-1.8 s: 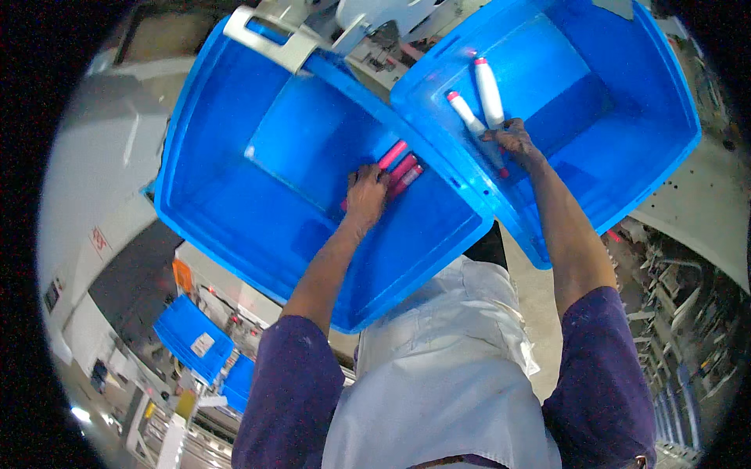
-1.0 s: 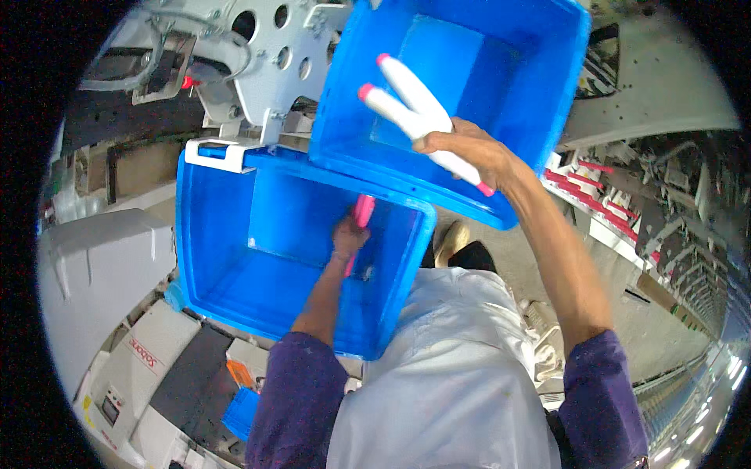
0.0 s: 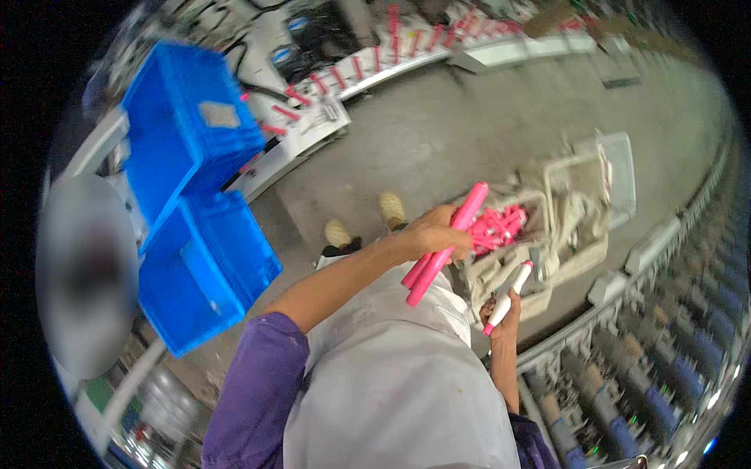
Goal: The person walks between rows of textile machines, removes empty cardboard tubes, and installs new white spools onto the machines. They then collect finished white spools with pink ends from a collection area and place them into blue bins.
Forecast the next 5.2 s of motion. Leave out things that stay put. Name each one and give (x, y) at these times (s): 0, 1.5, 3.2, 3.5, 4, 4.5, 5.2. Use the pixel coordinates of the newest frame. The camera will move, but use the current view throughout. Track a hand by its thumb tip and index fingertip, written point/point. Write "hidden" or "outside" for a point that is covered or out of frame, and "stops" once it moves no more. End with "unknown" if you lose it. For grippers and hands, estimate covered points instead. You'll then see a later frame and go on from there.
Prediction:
white yarn bobbin with pink ends: (507, 299) (383, 420) (574, 165) (610, 119) (624, 110) (653, 187) hidden
white yarn bobbin with pink ends: (503, 295) (352, 397) (540, 127) (587, 85) (601, 75) (627, 80) (685, 88)
left hand: (469, 247)/(466, 227) (245, 389)/(245, 381) (574, 99)/(553, 92) (609, 49)/(580, 44) (613, 41)/(598, 41) (638, 74)/(625, 70) (689, 77)/(685, 81)
right hand: (513, 288)/(498, 296) (393, 427)/(361, 406) (593, 208)/(598, 195) (627, 202)/(630, 202) (633, 168)/(634, 150) (657, 194)/(642, 189) (698, 155)/(693, 156)

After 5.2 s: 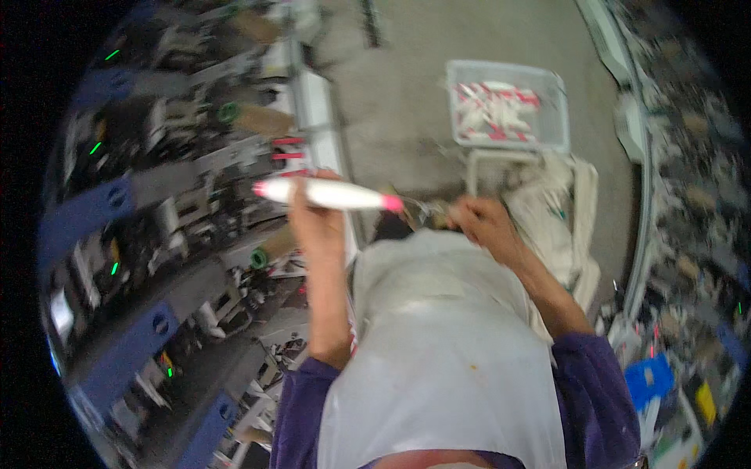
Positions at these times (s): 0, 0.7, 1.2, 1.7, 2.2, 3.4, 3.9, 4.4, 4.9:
white yarn bobbin with pink ends: (327, 195) (410, 67) (520, 123) hidden hidden hidden hidden hidden hidden
left hand: (298, 179)/(311, 175) (416, 55)/(420, 59) (382, 25)/(381, 25) outside outside unknown
right hand: (449, 213)/(449, 228) (415, 102)/(419, 102) (520, 131)/(517, 140) (498, 67)/(505, 72) (492, 12)/(497, 14) unknown

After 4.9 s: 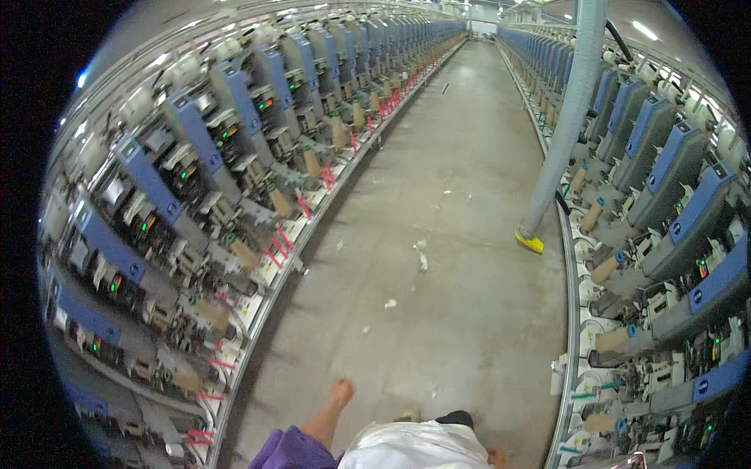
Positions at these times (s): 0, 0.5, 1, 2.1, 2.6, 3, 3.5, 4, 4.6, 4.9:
left hand: (350, 381)/(353, 383) (401, 318)/(398, 318) (404, 198)/(405, 204) (439, 170)/(439, 173) (442, 228)/(443, 226) (443, 224)/(445, 222) (444, 222)/(446, 221) (420, 198)/(414, 200) (434, 143)/(431, 147) (425, 132)/(423, 135)
right hand: (488, 450)/(489, 446) (515, 339)/(516, 341) (512, 249)/(512, 252) (498, 188)/(498, 189) (502, 189)/(502, 188) (511, 201)/(513, 207) (523, 216)/(524, 220) (505, 228)/(502, 230) (497, 177)/(497, 181) (503, 161)/(502, 163)

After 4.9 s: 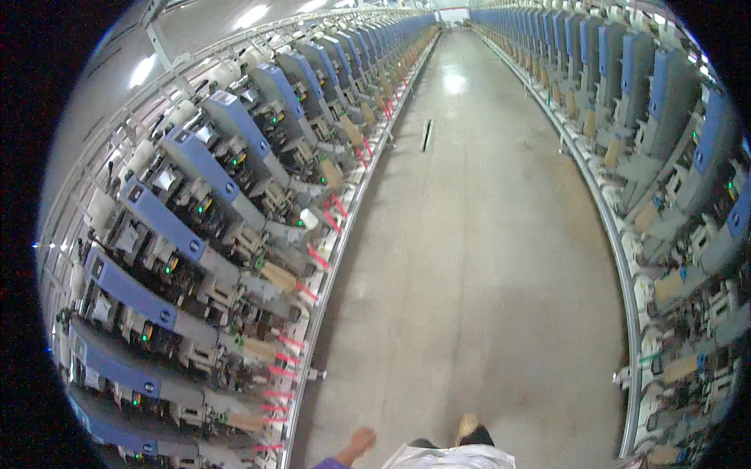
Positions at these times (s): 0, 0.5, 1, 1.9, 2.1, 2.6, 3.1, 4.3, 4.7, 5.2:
left hand: (378, 435)/(377, 437) (387, 354)/(384, 359) (422, 219)/(420, 221) (442, 107)/(442, 109) (435, 139)/(434, 142) (434, 94)/(435, 95) (442, 93)/(441, 96) (431, 57)/(430, 57) (421, 50)/(420, 51) (420, 64)/(420, 64)
right hand: (535, 465)/(534, 466) (529, 300)/(530, 299) (534, 273)/(535, 272) (513, 160)/(516, 164) (501, 124)/(502, 128) (491, 107)/(491, 110) (486, 85)/(486, 88) (448, 55)/(449, 56) (431, 57)/(430, 59) (444, 68)/(443, 70)

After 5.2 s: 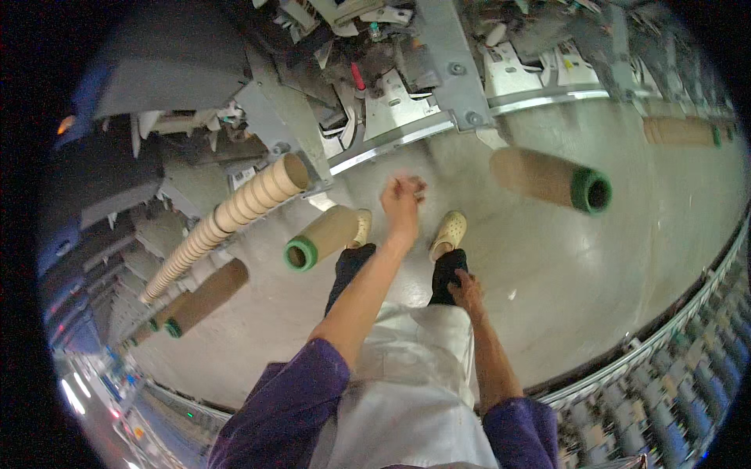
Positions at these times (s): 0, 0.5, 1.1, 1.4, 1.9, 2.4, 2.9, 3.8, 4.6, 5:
pink bobbin tube: (358, 77) (356, 75) (344, 110) (350, 108) (353, 108) (353, 108) (353, 108) (353, 108) hidden hidden
black suction arm: hidden hidden hidden hidden (296, 60) (269, 65) (294, 73) hidden hidden hidden
left hand: (410, 181)/(411, 178) (369, 78)/(354, 82) (355, 101)/(353, 105) (372, 106)/(359, 113) (266, 63)/(283, 61) (275, 49)/(282, 46) (288, 34)/(296, 35) (367, 166)/(371, 150) (226, 274)/(222, 250) unknown
right hand: (447, 287)/(456, 270) (452, 290)/(458, 276) (456, 288)/(463, 276) (452, 272)/(462, 264) (476, 297)/(475, 284) (468, 306)/(468, 299) (469, 333)/(474, 325) (451, 238)/(452, 228) unknown

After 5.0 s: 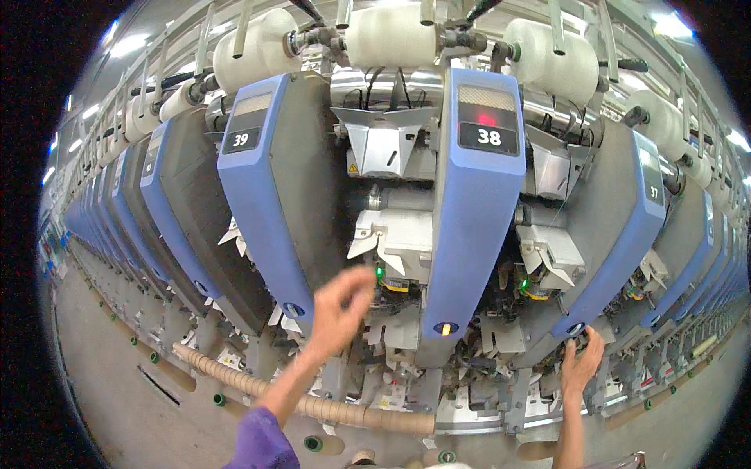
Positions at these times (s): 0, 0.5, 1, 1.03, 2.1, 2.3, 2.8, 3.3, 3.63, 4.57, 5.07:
large white yarn package: (392, 38) (392, 35) (391, 36) (391, 36) (393, 38) (383, 39) (563, 67) hidden hidden hidden hidden
left hand: (373, 296)/(374, 276) (411, 59)/(393, 29) (439, 84)/(445, 69) (432, 84)/(438, 68) (412, 115)/(407, 108) (386, 274)/(383, 270) (431, 350)/(431, 333) (449, 308)/(443, 300) (590, 368)/(583, 361) (624, 422)/(618, 423) (696, 406)/(694, 405)
right hand: (572, 342)/(587, 328) (431, 234)/(445, 199) (435, 234)/(442, 208) (436, 234)/(442, 209) (440, 236)/(444, 212) (440, 234)/(442, 211) (408, 270)/(419, 231) outside outside outside outside

